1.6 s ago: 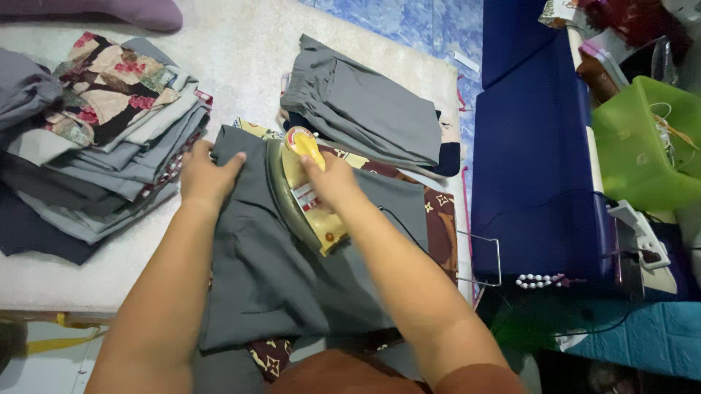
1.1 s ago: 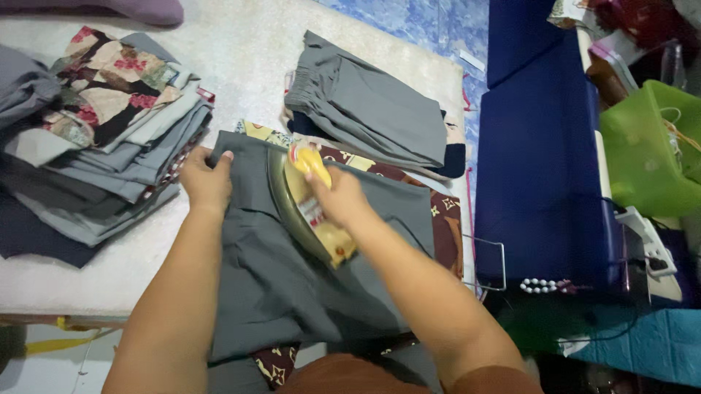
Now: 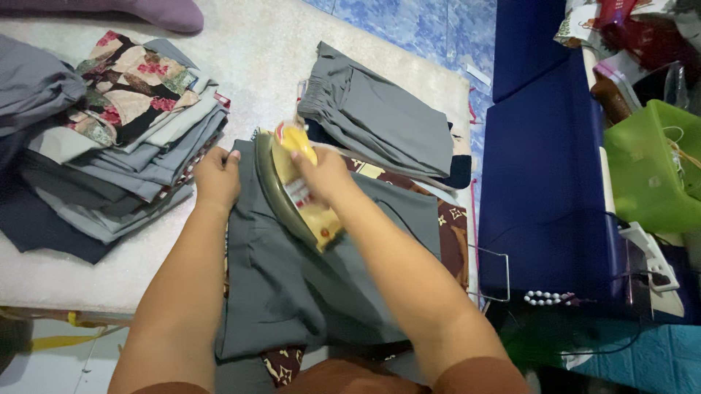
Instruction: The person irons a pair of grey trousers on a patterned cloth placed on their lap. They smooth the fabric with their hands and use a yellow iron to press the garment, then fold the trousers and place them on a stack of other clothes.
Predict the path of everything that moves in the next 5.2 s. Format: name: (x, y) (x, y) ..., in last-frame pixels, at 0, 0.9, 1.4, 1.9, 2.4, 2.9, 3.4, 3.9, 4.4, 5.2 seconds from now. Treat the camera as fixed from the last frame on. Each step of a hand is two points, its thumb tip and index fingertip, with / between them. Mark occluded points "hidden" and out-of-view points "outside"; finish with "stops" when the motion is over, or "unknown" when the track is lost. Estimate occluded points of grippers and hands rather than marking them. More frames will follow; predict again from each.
yellow iron: (296, 188) (327, 223) (314, 197) (330, 196) (360, 218) (316, 192) (386, 262) (315, 267) (350, 282) (328, 278)
grey trousers: (323, 260) (323, 260) (324, 260) (323, 260) (324, 259) (320, 258) (321, 246) (323, 240) stops
left hand: (237, 153)/(231, 163) (236, 154)/(231, 164) (237, 155)/(230, 165) (237, 154)/(230, 164) (236, 156)/(228, 165) (233, 157)/(225, 165) (240, 201)/(224, 211) (237, 214)/(222, 215) (241, 215)/(228, 210) (240, 214)/(237, 212)
right hand: (293, 153)/(297, 158) (324, 200)/(330, 202) (310, 165)/(320, 169) (330, 173)/(337, 178) (361, 198)/(365, 200) (313, 169)/(325, 177) (390, 262)/(388, 254) (316, 272)/(327, 255) (350, 285)/(360, 260) (315, 285)/(328, 258)

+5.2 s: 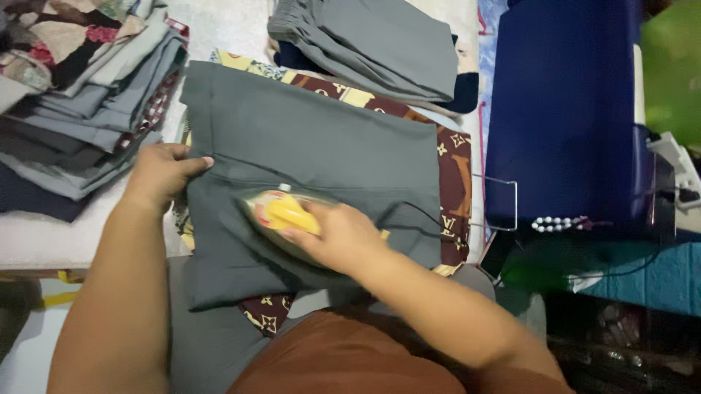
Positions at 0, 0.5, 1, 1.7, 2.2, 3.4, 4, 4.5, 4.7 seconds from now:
yellow iron: (301, 227) (329, 241) (306, 234) (318, 240) (304, 223) (285, 224) (287, 220) (294, 221) (290, 217)
grey trousers: (310, 188) (318, 189) (318, 193) (318, 193) (329, 192) stops
left hand: (209, 163)/(207, 162) (214, 165)/(210, 163) (210, 163)/(203, 167) (211, 154)/(199, 157) (216, 236)/(204, 234) (200, 240)/(173, 238) (198, 245)/(173, 247) (190, 242)/(168, 247) (191, 243)/(170, 246)
right hand: (285, 234)/(302, 205) (313, 250)/(320, 220) (278, 242)/(293, 213) (287, 254)/(304, 227) (276, 229)/(295, 208) (254, 233)/(273, 212) (260, 234)/(274, 206) (270, 231)/(283, 202) (262, 232)/(279, 203)

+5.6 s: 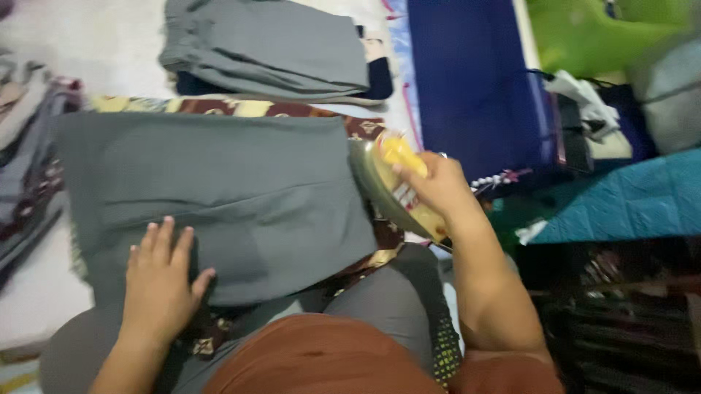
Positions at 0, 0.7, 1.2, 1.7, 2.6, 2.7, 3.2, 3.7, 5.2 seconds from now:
yellow iron: (401, 186) (420, 182) (425, 186) (425, 186) (425, 186) (425, 186) (425, 186) (425, 186) (231, 229)
grey trousers: (217, 206) (217, 206) (214, 213) (224, 212) (278, 178) (278, 180) (274, 173) (277, 177) (247, 178)
left hand: (210, 272)/(186, 229) (237, 277)/(224, 228) (122, 229)/(71, 219) (144, 200)/(117, 177) (186, 300)/(174, 248) (188, 295)/(185, 254) (163, 228)/(163, 227) (162, 273)/(178, 250) (175, 257)/(160, 262)
right hand: (393, 170)/(398, 164) (426, 159)/(428, 163) (359, 170)/(374, 157) (342, 174)/(356, 163) (317, 228)/(326, 189) (318, 227)/(327, 189) (316, 255)/(316, 204) (314, 273)/(307, 226) (221, 230)/(247, 211)

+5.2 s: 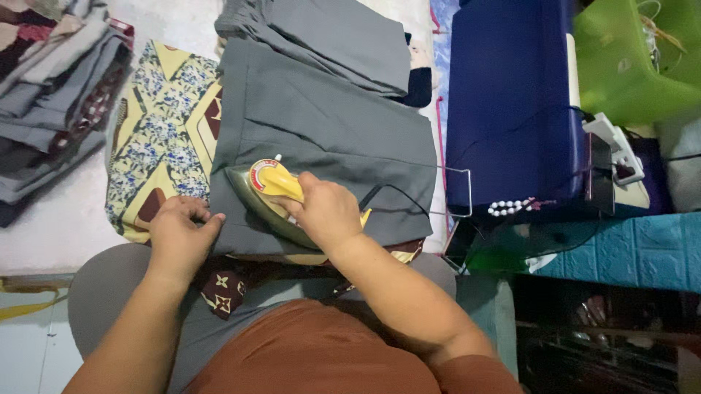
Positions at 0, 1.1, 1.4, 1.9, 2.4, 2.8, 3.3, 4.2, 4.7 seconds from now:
yellow iron: (287, 202) (313, 220) (284, 204) (286, 208) (290, 215) (314, 212) (295, 199) (299, 216) (307, 226)
left hand: (220, 220)/(206, 221) (224, 175)/(212, 181) (226, 176)/(214, 181) (224, 174)/(213, 180) (224, 173)/(213, 181) (225, 165)/(213, 174) (228, 151)/(215, 158) stops
right hand: (279, 201)/(303, 188) (321, 210)/(315, 183) (293, 189)/(290, 160) (292, 198)/(291, 169) (299, 208)/(297, 178) (323, 198)/(323, 172) (304, 186)/(306, 160) (309, 213)/(308, 186) (314, 229)/(307, 198)

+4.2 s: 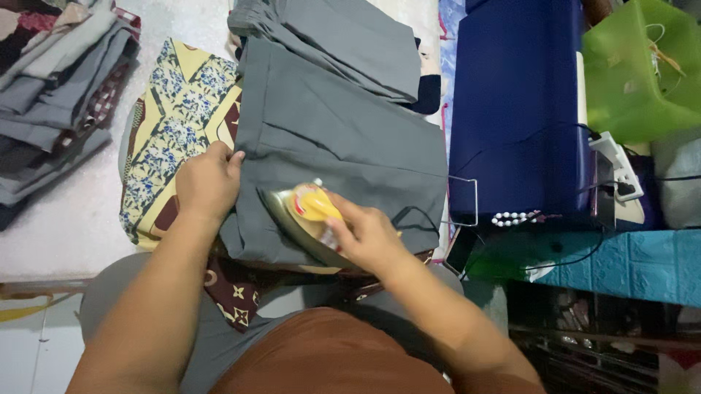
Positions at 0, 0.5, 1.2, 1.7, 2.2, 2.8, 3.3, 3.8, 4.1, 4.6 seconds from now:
yellow iron: (317, 224) (326, 236) (366, 219) (401, 218) (329, 207) (350, 222) (308, 224) (303, 219) (371, 209) (376, 230)
grey trousers: (334, 162) (337, 161) (337, 164) (335, 144) (325, 144) (323, 145) (325, 148) (326, 144) (332, 140) (325, 136)
left hand: (241, 156)/(227, 161) (238, 156)/(226, 162) (264, 182)/(234, 167) (252, 124)/(233, 104) (196, 185)/(195, 154) (200, 216)/(218, 191) (180, 203)/(196, 197) (189, 203)/(199, 190) (211, 170)/(210, 154) (210, 138)/(225, 123)
right hand: (328, 222)/(325, 194) (334, 239)/(326, 207) (379, 203)/(383, 185) (408, 211)/(407, 196) (325, 202)/(336, 182) (354, 226)/(368, 208) (314, 229)/(326, 210) (308, 224)/(330, 211) (375, 205)/(374, 198) (381, 231)/(393, 224)

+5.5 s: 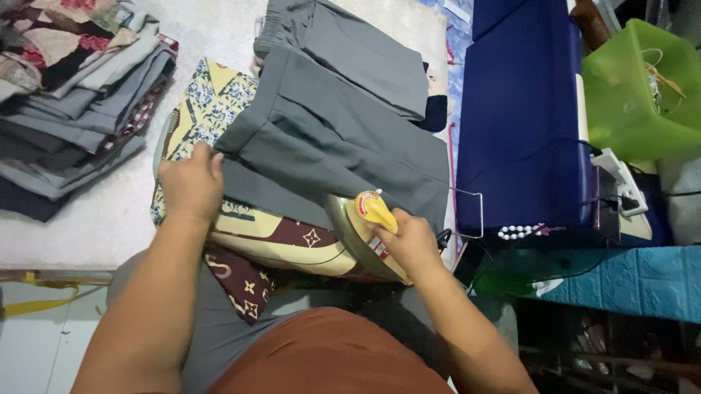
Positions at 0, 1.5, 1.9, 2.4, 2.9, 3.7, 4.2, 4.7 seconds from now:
yellow iron: (370, 234) (299, 216) (349, 232) (300, 220) (318, 229) (365, 236) (290, 214) (339, 238)
left hand: (221, 156)/(212, 159) (219, 164)/(206, 165) (217, 162)/(207, 161) (218, 162)/(207, 163) (218, 162)/(208, 163) (218, 163)/(208, 162) (219, 161)/(208, 162) (247, 147)/(237, 118)
right hand: (371, 227)/(387, 226) (304, 216)/(324, 208) (352, 230)/(368, 224) (303, 219)/(324, 212) (323, 228)/(340, 219) (367, 233)/(383, 228) (294, 213)/(316, 207) (339, 235)/(354, 229)

